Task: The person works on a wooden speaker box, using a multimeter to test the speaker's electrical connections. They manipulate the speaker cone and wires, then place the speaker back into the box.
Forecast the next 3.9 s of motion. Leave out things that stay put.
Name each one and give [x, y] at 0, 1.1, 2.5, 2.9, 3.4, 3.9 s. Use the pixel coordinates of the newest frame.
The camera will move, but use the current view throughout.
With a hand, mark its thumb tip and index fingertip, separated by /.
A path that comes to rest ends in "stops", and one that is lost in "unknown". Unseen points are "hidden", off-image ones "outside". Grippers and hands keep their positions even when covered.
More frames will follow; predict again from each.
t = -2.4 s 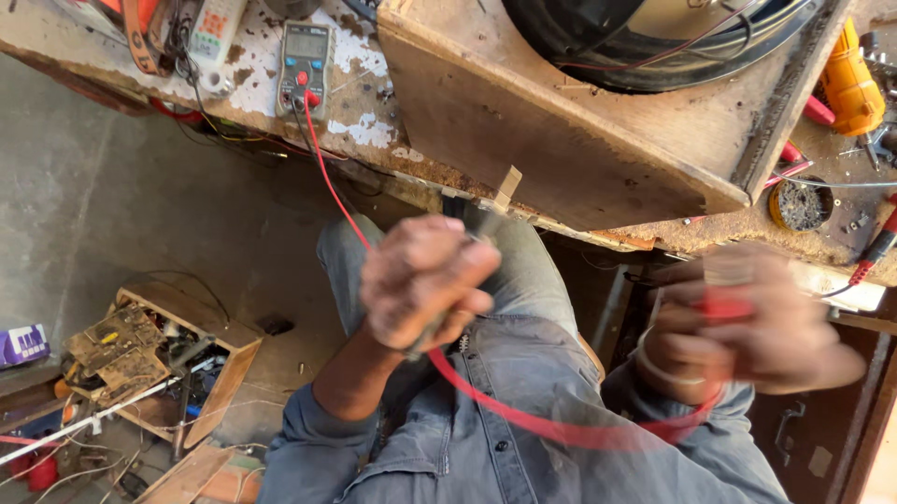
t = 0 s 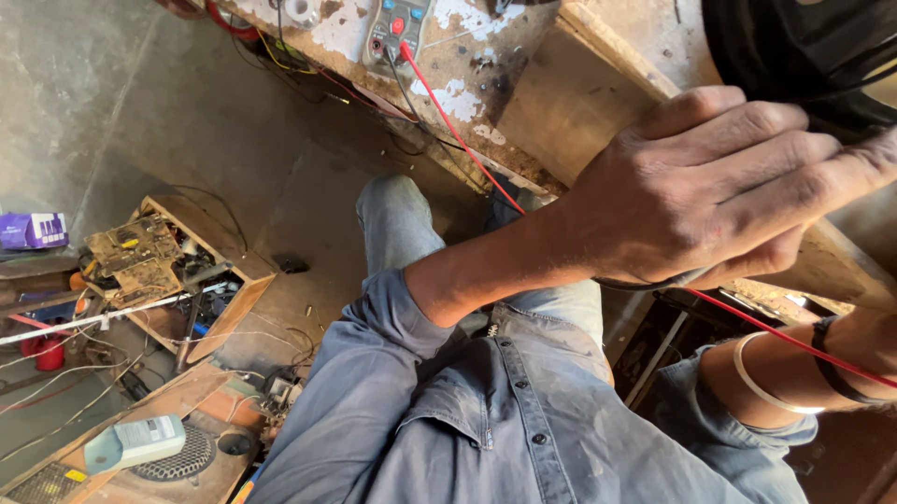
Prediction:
black multimeter probe: [715, 263] [811, 188] [806, 193] [813, 184] [813, 189] [794, 189]
left hand: [786, 205]/outside [800, 186]/outside [821, 184]/outside [811, 187]/outside [807, 188]/[893, 124] [811, 183]/outside

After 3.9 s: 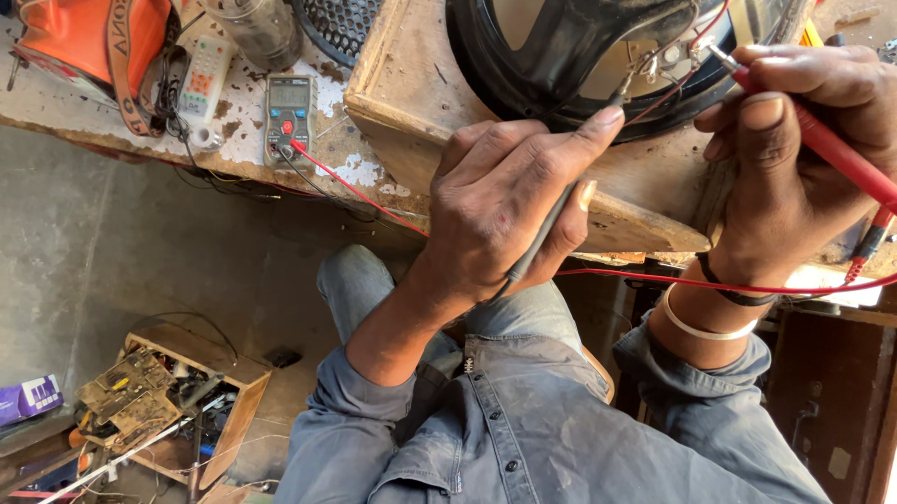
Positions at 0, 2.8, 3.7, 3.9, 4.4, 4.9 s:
black multimeter probe: [568, 193] [564, 224] [568, 194] [570, 194] stops
red multimeter probe: [820, 137] hidden [796, 67] [801, 71] [802, 85] [800, 82]
left hand: [585, 183]/[611, 120] [566, 192]/[597, 145] [566, 191]/[596, 126] [567, 193]/[599, 128] [578, 200]/[611, 132] [571, 197]/[603, 134]
right hand: [768, 96]/[771, 83] [755, 120]/[755, 111] [803, 117]/[782, 108] [818, 114]/[792, 110] [815, 109]/[793, 107] [798, 115]/[790, 109]

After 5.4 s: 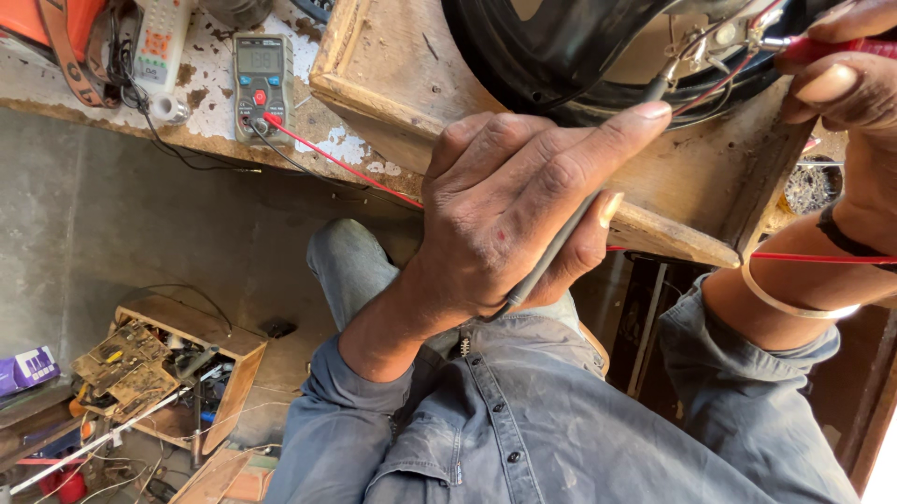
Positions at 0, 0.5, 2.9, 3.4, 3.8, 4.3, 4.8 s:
black multimeter probe: [596, 193] [589, 196] [577, 272] [580, 270] [580, 256] [593, 211] [595, 241]
red multimeter probe: [845, 49] [841, 47] hidden hidden hidden [812, 49] hidden
left hand: [593, 191]/[633, 121] [585, 191]/[629, 126] [623, 213]/[637, 150] [621, 218]/[638, 154] [594, 198]/[641, 138] [591, 222]/[630, 130] [598, 191]/[643, 138]

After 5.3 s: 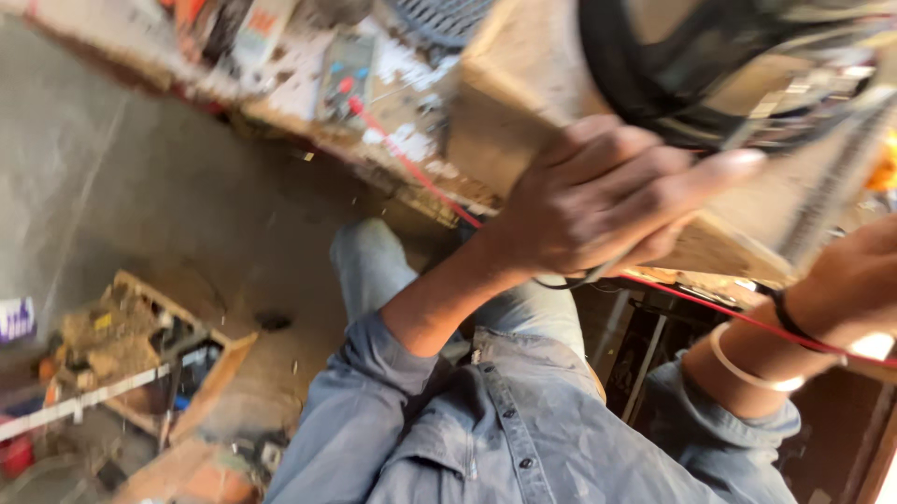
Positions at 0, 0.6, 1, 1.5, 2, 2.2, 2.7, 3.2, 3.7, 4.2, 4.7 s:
black multimeter probe: [673, 203] [695, 198] [701, 187] [711, 180] [698, 181] [713, 181] [700, 233] [725, 210] [747, 177] [747, 182] [647, 135]
red multimeter probe: hidden outside outside outside outside outside [879, 297] outside outside outside outside
round speaker with orange cone: [722, 56] [755, 4] outside outside outside outside [726, 119] [755, 91] [817, 9] [843, 22] [847, 2]
wooden speaker box: [652, 119] [654, 86] [648, 78] [669, 91] [683, 88] [706, 78] [645, 172] [666, 152] [718, 88] [745, 101] [761, 88]
left hand: [679, 191]/[743, 153] [707, 205]/[718, 181] [705, 205]/[706, 185] [713, 204]/[716, 189] [707, 211]/[698, 196] [714, 206]/[718, 190] [740, 208]/[753, 189] [742, 205]/[761, 190] [766, 207]/[802, 150] [765, 227]/[796, 167] [684, 155]/[683, 69]
right hand: outside outside/[885, 201] outside/[884, 223] outside outside outside outside outside outside outside outside

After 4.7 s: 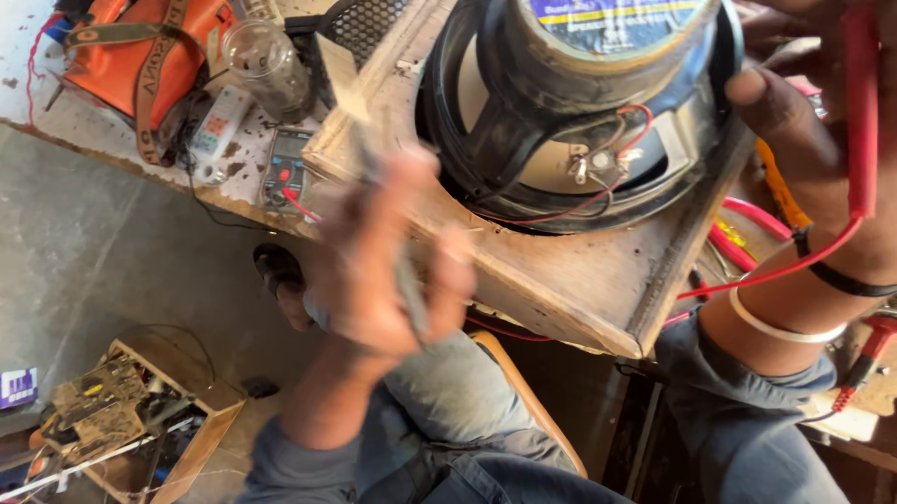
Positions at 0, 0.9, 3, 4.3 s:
black multimeter probe: [385, 210] [277, 206] hidden hidden
red multimeter probe: [862, 112] [642, 389] hidden hidden
round speaker with orange cone: [582, 91] [582, 91] [564, 116] [507, 121]
left hand: [442, 225]/[397, 154] [323, 199]/[292, 138] [514, 92]/outside [312, 101]/[409, 51]
right hand: [742, 98]/[792, 35] [684, 383]/[629, 343] [643, 158]/[706, 74] [704, 95]/[713, 24]

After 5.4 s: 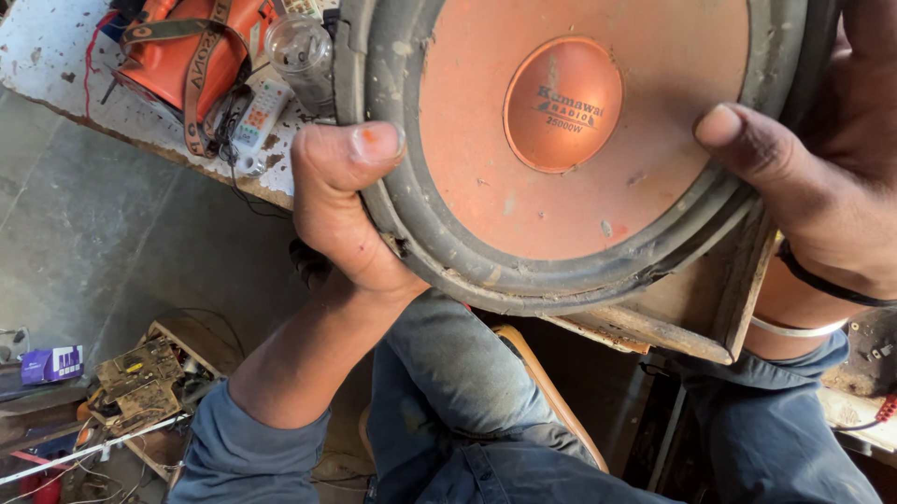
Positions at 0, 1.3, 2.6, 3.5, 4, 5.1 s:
round speaker with orange cone: [568, 105] [514, 118] [544, 128] [555, 126] [557, 129] [576, 147]
left hand: [361, 128]/[442, 110] [388, 120]/[451, 83] [394, 162]/[446, 52] [411, 163]/[440, 69] [396, 135]/[416, 63] [414, 79]/[439, 77]
right hand: [710, 131]/outside [505, 186]/outside [694, 386]/[624, 193] outside/[575, 265] outside/[549, 409] [654, 287]/[723, 119]

